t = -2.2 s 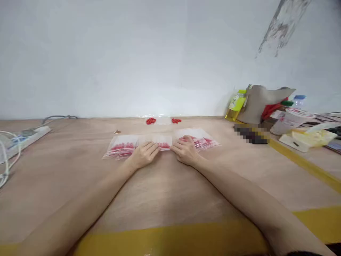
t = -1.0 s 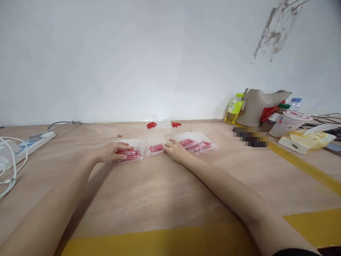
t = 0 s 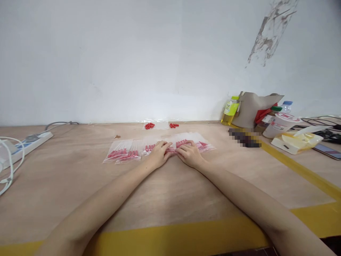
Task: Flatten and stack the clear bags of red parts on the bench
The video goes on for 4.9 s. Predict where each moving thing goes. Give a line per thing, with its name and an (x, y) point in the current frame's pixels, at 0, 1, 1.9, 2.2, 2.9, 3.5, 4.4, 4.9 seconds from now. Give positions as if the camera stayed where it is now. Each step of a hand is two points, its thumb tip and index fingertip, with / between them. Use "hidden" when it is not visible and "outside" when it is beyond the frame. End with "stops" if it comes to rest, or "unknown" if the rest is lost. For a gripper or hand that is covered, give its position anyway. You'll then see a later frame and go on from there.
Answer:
clear bag of red parts: (169, 146) (168, 148) (168, 148) (166, 148) (167, 148) (164, 147) (158, 143) (155, 141)
left hand: (171, 151)/(173, 144) (166, 154)/(170, 150) (159, 157)/(163, 154) (157, 156)/(160, 155) (158, 155)/(161, 155) (157, 154)/(158, 155) (149, 147)/(151, 144) (115, 161)/(120, 149)
right hand: (178, 150)/(176, 150) (176, 154)/(173, 153) (178, 152)/(179, 154) (177, 152)/(178, 154) (174, 154)/(176, 154) (169, 152)/(170, 155) (171, 148)/(170, 150) (176, 154)/(174, 157)

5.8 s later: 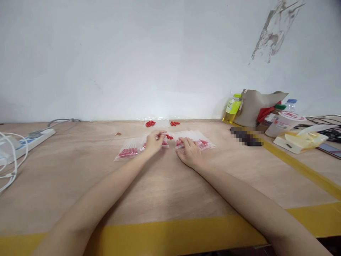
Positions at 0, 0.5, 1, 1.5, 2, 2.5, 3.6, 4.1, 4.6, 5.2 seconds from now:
clear bag of red parts: (167, 137) (166, 146) (168, 144) (172, 146) (169, 145) (171, 145) (169, 143) (167, 146) (156, 141) (136, 142)
clear bag of red parts: (129, 149) (129, 149) (129, 149) (129, 149) (129, 149) (129, 149) (129, 149) (123, 148) (118, 147) (161, 144)
left hand: (164, 134)/(166, 133) (166, 155)/(170, 146) (165, 150)/(168, 143) (171, 154)/(173, 152) (162, 153)/(163, 154) (170, 152)/(172, 152) (161, 147)/(161, 149) unknown
right hand: (178, 149)/(179, 139) (175, 149)/(173, 149) (178, 147)/(175, 147) (179, 151)/(177, 151) (181, 149)/(179, 151) (177, 150)/(178, 152) (184, 147)/(182, 149) (177, 150)/(172, 146) (164, 147)/(160, 147) (173, 149)/(169, 146)

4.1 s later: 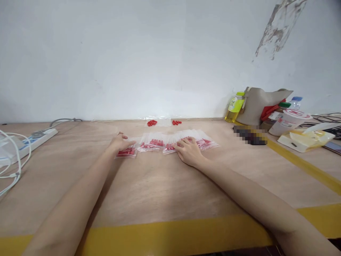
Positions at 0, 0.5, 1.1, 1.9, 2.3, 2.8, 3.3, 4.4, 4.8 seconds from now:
clear bag of red parts: (170, 145) (158, 140) (138, 141) stops
clear bag of red parts: (124, 148) (121, 147) (163, 143) (168, 144) stops
right hand: (179, 150)/(174, 146) (166, 146)/(162, 146) (176, 148)/(171, 145) (178, 148)/(176, 152) (180, 147)/(178, 150) (180, 146)/(178, 147) (179, 147)/(178, 152) (177, 147)/(176, 151) (178, 147)/(179, 150)

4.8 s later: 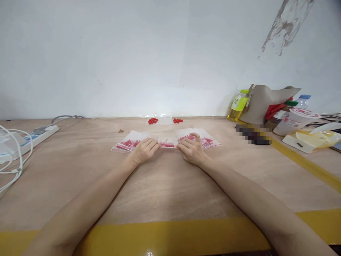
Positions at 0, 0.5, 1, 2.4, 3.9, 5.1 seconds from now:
clear bag of red parts: (168, 142) (165, 144) (157, 137) (137, 140) (137, 140) hidden
clear bag of red parts: (186, 134) (186, 134) (187, 138) (170, 142) (169, 144) (141, 141)
clear bag of red parts: hidden hidden hidden (191, 135) (191, 135) (177, 141)
left hand: (161, 147)/(159, 148) (167, 155)/(166, 146) (159, 139)/(163, 138) (166, 154)/(167, 152) (159, 147)/(162, 147) (172, 151)/(176, 145)
right hand: (178, 145)/(179, 149) (178, 154)/(177, 143) (188, 144)/(186, 138) (182, 147)/(182, 149) (180, 150)/(179, 151) (188, 148)/(182, 144)

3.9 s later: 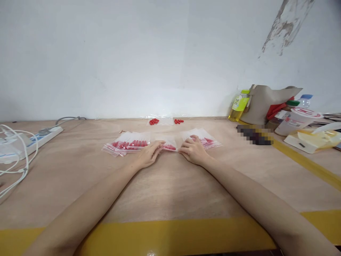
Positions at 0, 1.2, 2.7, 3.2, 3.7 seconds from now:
clear bag of red parts: (169, 144) (142, 141) stops
clear bag of red parts: (192, 136) (178, 141) (175, 143) (175, 141) (172, 143)
left hand: (160, 148)/(163, 148) (173, 152)/(177, 146) (176, 150)/(175, 151) (165, 146)/(166, 146) (165, 145)/(169, 141)
right hand: (180, 151)/(180, 152) (188, 148)/(183, 145) (184, 147)/(184, 150) (189, 144)/(187, 147) (186, 149)/(188, 142)

